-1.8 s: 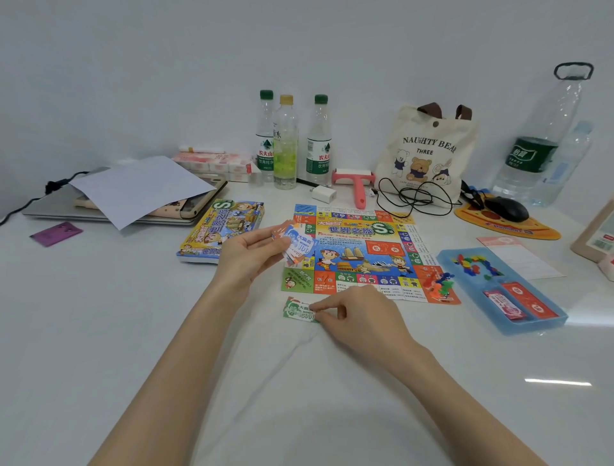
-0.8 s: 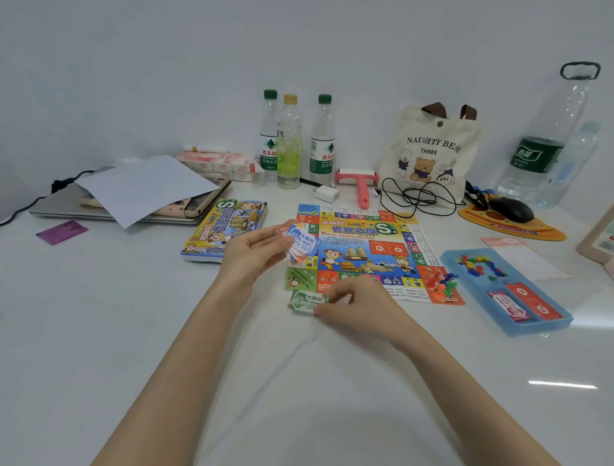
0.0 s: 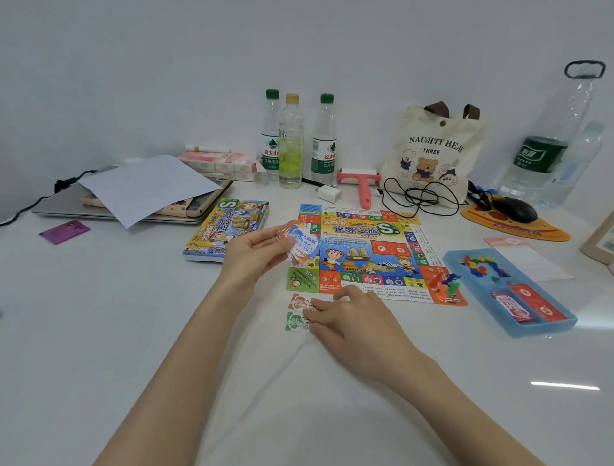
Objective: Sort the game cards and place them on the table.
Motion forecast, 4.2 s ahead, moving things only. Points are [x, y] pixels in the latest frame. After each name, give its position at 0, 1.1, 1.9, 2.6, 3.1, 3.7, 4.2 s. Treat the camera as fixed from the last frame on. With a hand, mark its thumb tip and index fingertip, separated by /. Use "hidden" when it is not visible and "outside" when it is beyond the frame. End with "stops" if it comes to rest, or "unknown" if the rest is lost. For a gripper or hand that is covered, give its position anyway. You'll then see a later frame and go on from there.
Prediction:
stack of game money cards: [299, 243] [320, 256] [306, 245] stops
blue game money card: [303, 242] [327, 257] [348, 295] [344, 305] [332, 303] [335, 304] [338, 305]
left hand: [294, 240]/[291, 227] [318, 256]/[315, 241] [302, 245]/[296, 233] [302, 245]/[296, 233] [299, 242]/[293, 231] stops
right hand: [309, 316]/[301, 309] [339, 260]/[338, 262] [359, 290]/[359, 286] [350, 296]/[358, 294] [329, 324]/[306, 322] [341, 310]/[312, 299] [355, 303]/[330, 297]

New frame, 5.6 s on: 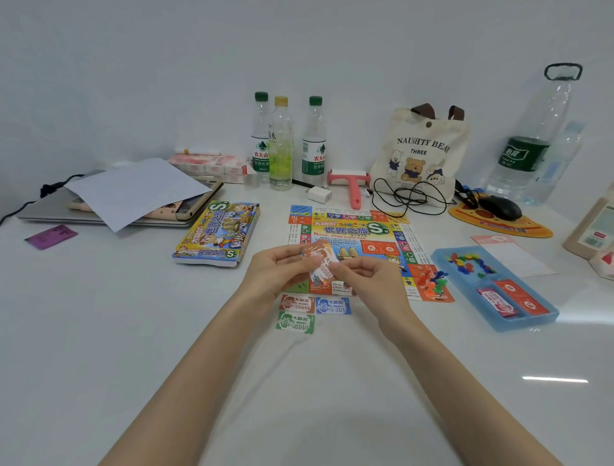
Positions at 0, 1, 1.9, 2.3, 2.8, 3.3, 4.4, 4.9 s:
stack of game money cards: [318, 261] [278, 237] [280, 239] [284, 243] [299, 249] [296, 249] [304, 254] [317, 262]
brown game money card: [323, 263] [305, 278] [295, 302] stops
orange game money card: hidden [281, 234] [283, 237] [288, 242] [308, 248] [334, 257] [337, 329] [337, 329]
red game money card: hidden hidden hidden hidden hidden [299, 249] [307, 255] [322, 263]
left hand: [320, 261]/[316, 248] [273, 236]/[271, 225] [275, 237]/[273, 225] [278, 242]/[275, 230] [298, 249]/[296, 237] [295, 247]/[290, 236] [304, 254]/[299, 242] [322, 262]/[316, 250]
right hand: [330, 263]/[333, 269] [309, 284]/[312, 281] [302, 296]/[302, 293] [307, 282]/[304, 281] [313, 255]/[317, 261] [339, 264]/[337, 253] [334, 276]/[333, 276] [324, 272]/[339, 268]

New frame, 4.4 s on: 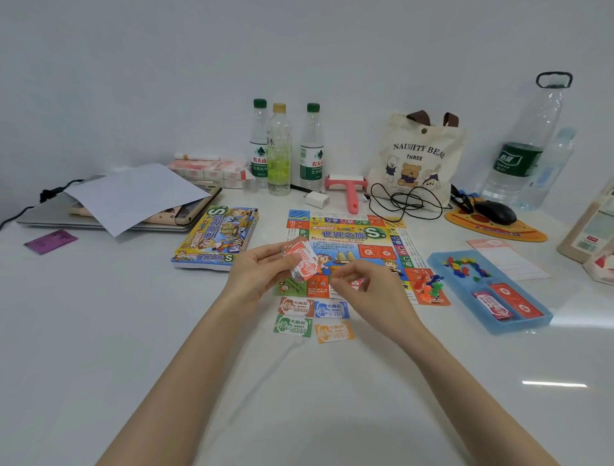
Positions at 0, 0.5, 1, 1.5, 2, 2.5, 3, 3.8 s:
stack of game money cards: [301, 258] [314, 266] [314, 269] [311, 271] [315, 273] [315, 269] [313, 270] [316, 276]
red game money card: [304, 259] [319, 266] [323, 269] [324, 277] [328, 282] [335, 263] [335, 276] [372, 328]
left hand: [301, 258]/[296, 246] [319, 266]/[313, 254] [319, 264]/[317, 256] [320, 265]/[314, 255] [325, 272]/[323, 259] [320, 265]/[318, 255] [317, 269]/[313, 258] [318, 272]/[314, 260]
right hand: [332, 280]/[330, 279] [321, 276]/[336, 271] [331, 271]/[334, 272] [327, 285]/[330, 284] [332, 273]/[338, 272] [349, 255]/[357, 262] [337, 281]/[344, 255] [376, 313]/[371, 314]

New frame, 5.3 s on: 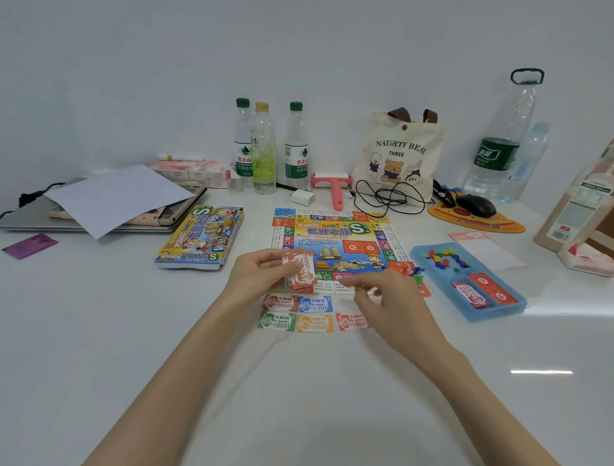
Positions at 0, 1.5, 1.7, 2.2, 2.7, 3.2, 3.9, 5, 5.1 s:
stack of game money cards: [299, 270] [306, 274] [307, 273] [281, 257] [262, 248] stops
brown game money card: [301, 269] [315, 270] [319, 264] [328, 262] [292, 288] [277, 288] [281, 301] [276, 302] [273, 302]
brown game money card: hidden hidden hidden [287, 250] [266, 242] stops
left hand: [301, 267]/[298, 257] [311, 270]/[308, 257] [310, 269]/[307, 255] [283, 254]/[276, 243] [261, 246]/[254, 236] [258, 245]/[250, 236] [261, 245]/[254, 235] stops
right hand: [354, 287]/[337, 280] [323, 257]/[325, 258] [330, 249]/[323, 253] [330, 267]/[337, 242] [295, 273]/[296, 277] [290, 284]/[289, 296] [293, 291]/[297, 298] [311, 293]/[283, 293] [310, 291]/[282, 291]

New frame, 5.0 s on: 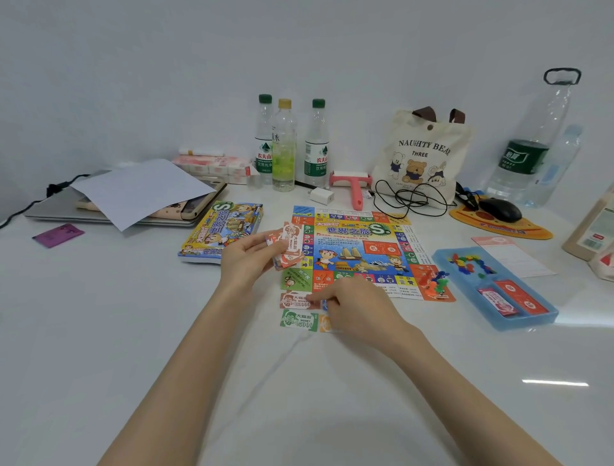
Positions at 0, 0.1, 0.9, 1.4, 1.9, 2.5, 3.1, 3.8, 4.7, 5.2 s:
stack of game money cards: [287, 246] [287, 246] [304, 262] [303, 261] [308, 264] [273, 244] stops
brown game money card: [291, 240] [291, 240] [325, 249] [328, 259] [322, 264] [302, 297] [298, 300] stops
left hand: [287, 243]/[281, 233] [288, 244]/[281, 233] [307, 258]/[303, 244] [308, 258]/[301, 246] [316, 261]/[309, 246] [277, 240]/[272, 229] [275, 238]/[269, 228] [277, 239]/[271, 228] stops
right hand: [334, 293]/[305, 292] [333, 292]/[303, 290] [334, 239]/[335, 237] [332, 250]/[335, 248] [326, 251]/[326, 254] [296, 282]/[297, 283] [293, 286]/[290, 277] [305, 301]/[298, 282] [330, 304]/[291, 300] [334, 305]/[294, 308]

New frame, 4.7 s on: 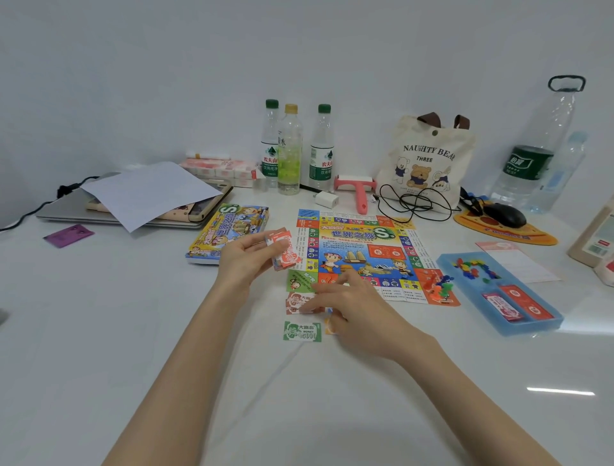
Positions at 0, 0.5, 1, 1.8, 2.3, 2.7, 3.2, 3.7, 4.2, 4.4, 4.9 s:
stack of game money cards: [282, 249] [281, 248] [281, 248] [280, 247] [285, 250] [310, 255] [326, 262] [329, 268] stops
red game money card: [284, 249] [283, 248] [283, 248] [282, 247] [286, 250] [313, 255] [338, 255] [378, 273] [378, 282] [388, 273] [395, 282]
left hand: [286, 245]/[283, 233] [285, 244]/[282, 231] [285, 243]/[281, 231] [284, 243]/[279, 231] [289, 243]/[284, 233] [316, 250]/[311, 239] [329, 254]/[326, 246] [332, 261]/[327, 252] stops
right hand: [336, 306]/[297, 302] [340, 307]/[300, 310] [302, 301]/[301, 281] [304, 310]/[302, 290] [301, 290]/[304, 277] [321, 261]/[323, 257] [345, 258]/[343, 261] [380, 272]/[372, 267] [383, 274]/[380, 275] [389, 270]/[379, 270] [391, 271]/[394, 275]

